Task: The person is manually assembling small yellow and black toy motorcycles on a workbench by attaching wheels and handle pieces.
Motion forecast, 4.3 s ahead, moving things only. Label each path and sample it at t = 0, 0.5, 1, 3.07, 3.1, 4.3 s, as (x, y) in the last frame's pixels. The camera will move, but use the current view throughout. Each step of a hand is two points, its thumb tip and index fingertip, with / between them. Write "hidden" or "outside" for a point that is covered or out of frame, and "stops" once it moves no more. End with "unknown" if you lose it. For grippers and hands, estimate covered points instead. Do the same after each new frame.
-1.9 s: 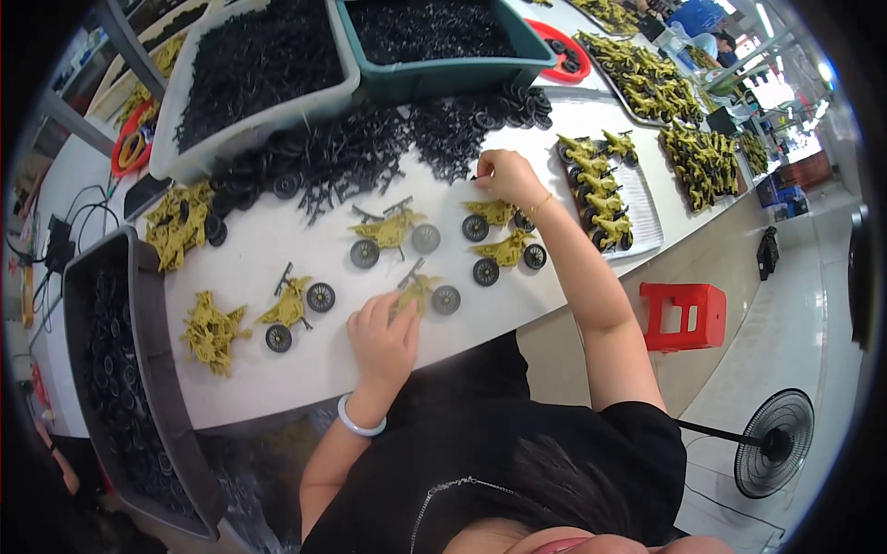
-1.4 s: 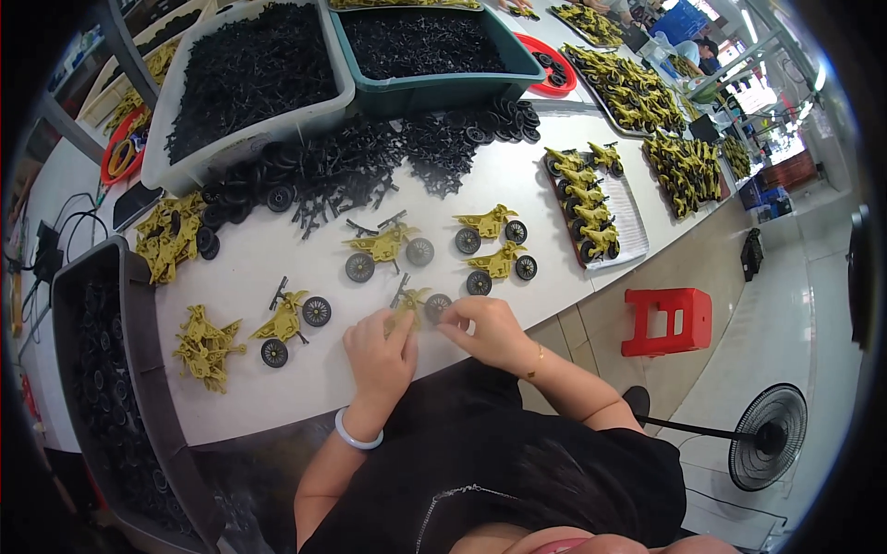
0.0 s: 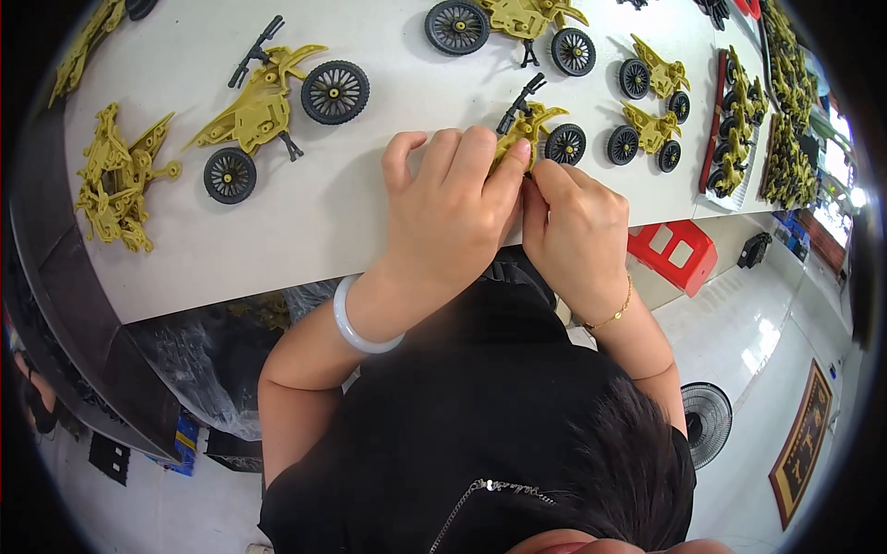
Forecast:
yellow toy motorcycle: (520, 136) (544, 155) (607, 190) stops
black toy handlebar: (521, 102) (536, 98) (563, 109) stops
small black kickstand: (528, 176) (505, 191) hidden hidden hidden hidden
left hand: (507, 183)/(519, 147) (471, 176)/(499, 141) (579, 174)/(619, 155) (628, 79)/(615, 67) (629, 80)/(615, 68) (654, 73)/(640, 63)
right hand: (533, 184)/(540, 195) (613, 48)/(610, 43) outside outside outside (664, 79)/(666, 87)

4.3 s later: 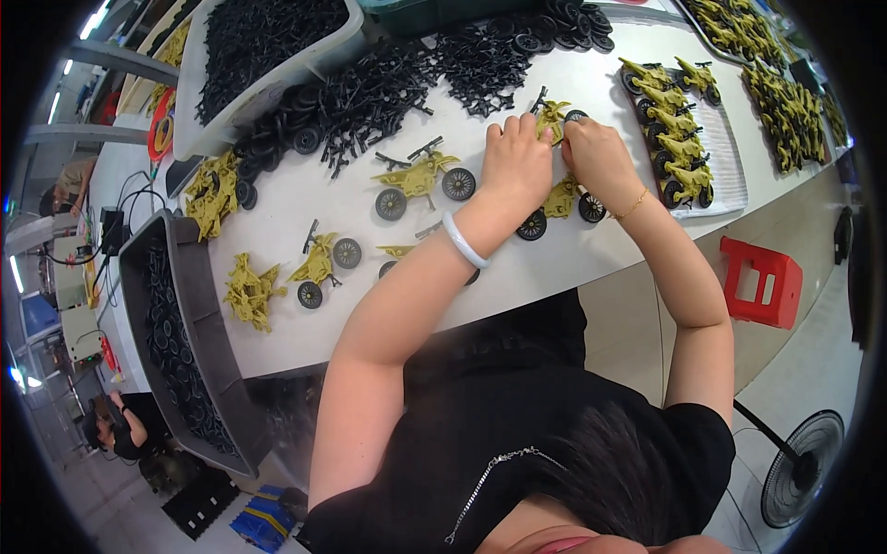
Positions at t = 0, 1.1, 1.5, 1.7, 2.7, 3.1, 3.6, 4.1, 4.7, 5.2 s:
black toy handlebar: hidden hidden (550, 141) (578, 180) (560, 183) (554, 176) (555, 179) (553, 175) (561, 180) (562, 170)
small black kickstand: hidden hidden hidden hidden (508, 94) (529, 112) (572, 229) (576, 226) hidden hidden
left hand: (547, 146)/(539, 144) (557, 230)/(565, 198) (553, 231)/(558, 214) (553, 230)/(560, 211) (556, 235)/(558, 215) (551, 225)/(554, 210) (554, 228)/(557, 215) (546, 226)/(555, 212) (553, 235)/(558, 215) (565, 226)/(559, 195)
right hand: (567, 141)/(574, 146) (391, 162)/(392, 149) (553, 153)/(547, 144) (583, 185)/(576, 178) (516, 96)/(512, 90) (540, 123)/(535, 113) (574, 234)/(583, 236) (576, 236)/(586, 234) (580, 242)/(587, 240) (576, 299)/(585, 298)

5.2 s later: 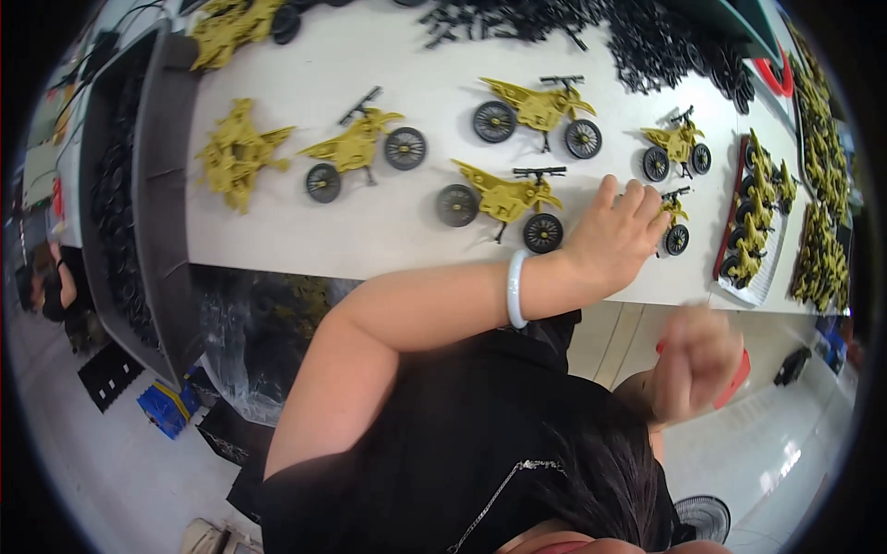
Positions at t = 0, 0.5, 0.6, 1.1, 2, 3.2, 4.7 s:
yellow toy motorcycle: (355, 147) (355, 147) (355, 147) (355, 147) (365, 157) (349, 211) (365, 247)
yellow motorcycle body half: (244, 155) (231, 150) (236, 150) (215, 197) (269, 233) (339, 211) (361, 250)
left hand: (646, 243)/(659, 212) (281, 161)/(272, 129) (270, 153)/(263, 127) (188, 203)/(184, 191) (287, 263)/(268, 237) (355, 241)/(339, 216) (367, 280)/(373, 214)
right hand: (672, 347)/(682, 351) outside outside outside (383, 193)/(404, 196) (397, 238)/(411, 248) (420, 268)/(411, 257)

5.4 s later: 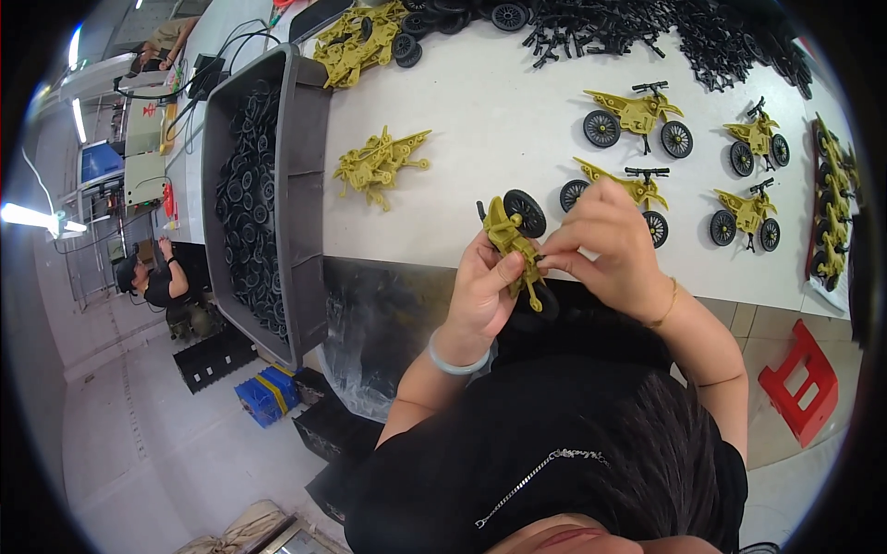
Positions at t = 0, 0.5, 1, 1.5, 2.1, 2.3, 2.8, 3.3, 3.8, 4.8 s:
yellow toy motorcycle: (514, 247) (538, 231) (591, 270) hidden hidden hidden hidden hidden hidden hidden
yellow toy motorcycle: (631, 193) (631, 193) (631, 193) (631, 193) (631, 193) (631, 193) (631, 193) (631, 193) (620, 195) (606, 211)
yellow motorcycle body half: (513, 245) (528, 231) (540, 254) hidden hidden hidden hidden hidden hidden hidden
yellow motorcycle body half: hidden hidden hidden hidden hidden hidden hidden (359, 164) (375, 183) (606, 211)
black toy handlebar: (647, 172) (647, 172) (647, 172) (647, 172) (647, 172) (647, 172) (647, 172) (647, 172) (647, 170) (604, 172)
small black kickstand: hidden hidden hidden hidden hidden hidden hidden hidden (616, 224) (616, 242)
left hand: (513, 250)/(515, 224) (538, 246)/(520, 205) (509, 241)/(518, 215) (564, 253)/(577, 225) (575, 261)/(589, 241) (568, 261)/(582, 244) (561, 265)/(571, 246) (400, 195)/(384, 165) (406, 190)/(335, 164) (590, 243)/(597, 202)

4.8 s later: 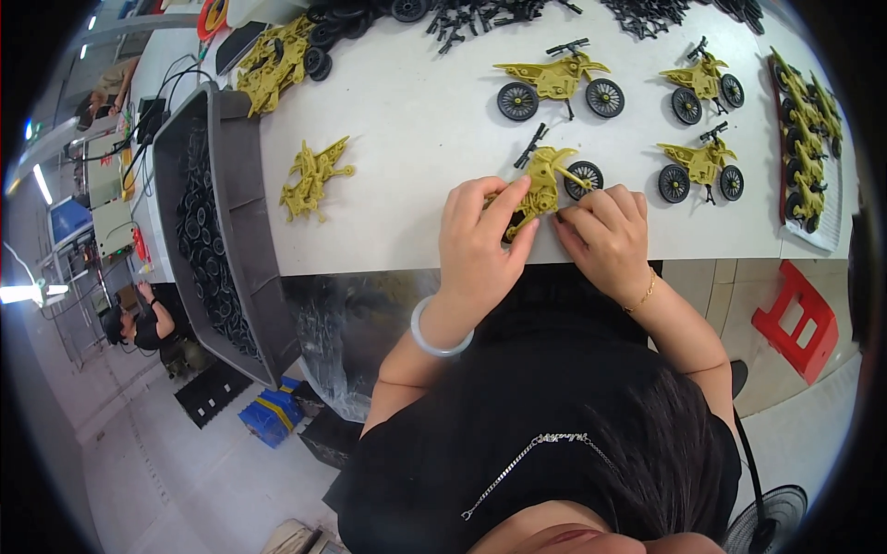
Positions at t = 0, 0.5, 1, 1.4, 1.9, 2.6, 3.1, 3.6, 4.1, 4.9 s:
yellow toy motorcycle: (538, 187) (542, 183) (527, 207) (525, 217) (526, 227) (603, 256) hidden (832, 147) hidden hidden
yellow toy motorcycle: (557, 80) (557, 80) (557, 80) (557, 80) (557, 80) (557, 80) (557, 80) (557, 80) (557, 80) (553, 125)
yellow motorcycle body half: (538, 187) (550, 180) (536, 209) (534, 219) (535, 229) (617, 270) hidden (834, 148) hidden hidden
yellow motorcycle body half: hidden hidden hidden hidden hidden hidden hidden hidden (320, 168) (411, 194)
black toy handlebar: (529, 147) (535, 145) (492, 188) (487, 200) (486, 205) (634, 252) hidden hidden hidden hidden
small black kickstand: (557, 216) (559, 214) (557, 222) (554, 238) (558, 243) hidden hidden hidden hidden hidden
left hand: (527, 222)/(524, 180) (531, 219)/(533, 180) (542, 228)/(509, 171) (536, 232)/(532, 204) (532, 242)/(534, 214) (551, 272)/(554, 234) (554, 277)/(554, 222) (565, 253)/(567, 225) (305, 206)/(295, 174) (398, 213)/(366, 176)
right hand: (563, 225)/(568, 220) (564, 225)/(574, 224) (571, 237)/(573, 227) (570, 247)/(570, 238) (568, 250)/(571, 236) (627, 268)/(631, 228) unknown

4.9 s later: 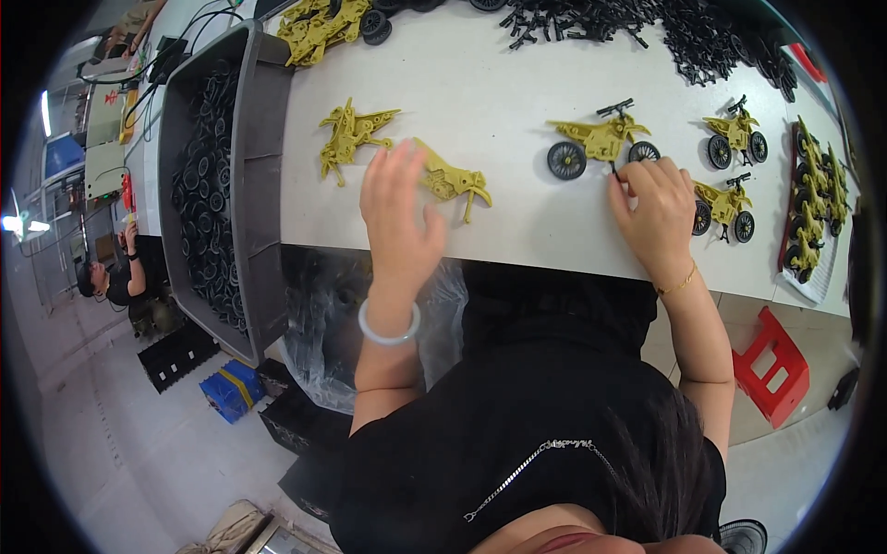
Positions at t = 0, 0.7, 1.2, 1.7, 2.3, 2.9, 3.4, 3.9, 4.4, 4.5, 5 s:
yellow toy motorcycle: (603, 141) (593, 174) (593, 174) (587, 174) (582, 207) (589, 223) (619, 243) (718, 260) (820, 200) (828, 208) hidden
yellow motorcycle body half: (449, 180) (589, 174) (589, 175) (583, 174) (571, 208) (578, 224) (600, 245) (704, 258) (819, 200) (827, 209) hidden
left hand: (428, 197)/(408, 152) (565, 204)/(577, 171) (564, 201)/(579, 172) (564, 202)/(570, 179) (586, 227)/(575, 187) (591, 242)/(579, 204) (589, 254)/(582, 215) (625, 277)/(628, 236) (585, 276)/(596, 246) (592, 271)/(601, 248) (335, 157)/(318, 126)
right hand: (616, 179)/(629, 190) (594, 216)/(603, 216) (592, 216)/(601, 217) (592, 219)/(601, 219) (610, 249)/(615, 235) (609, 258)/(620, 246) (634, 260)/(643, 233) (744, 263)/(748, 238) (833, 222)/(831, 214) (836, 235)/(835, 227) (810, 245)/(818, 231)

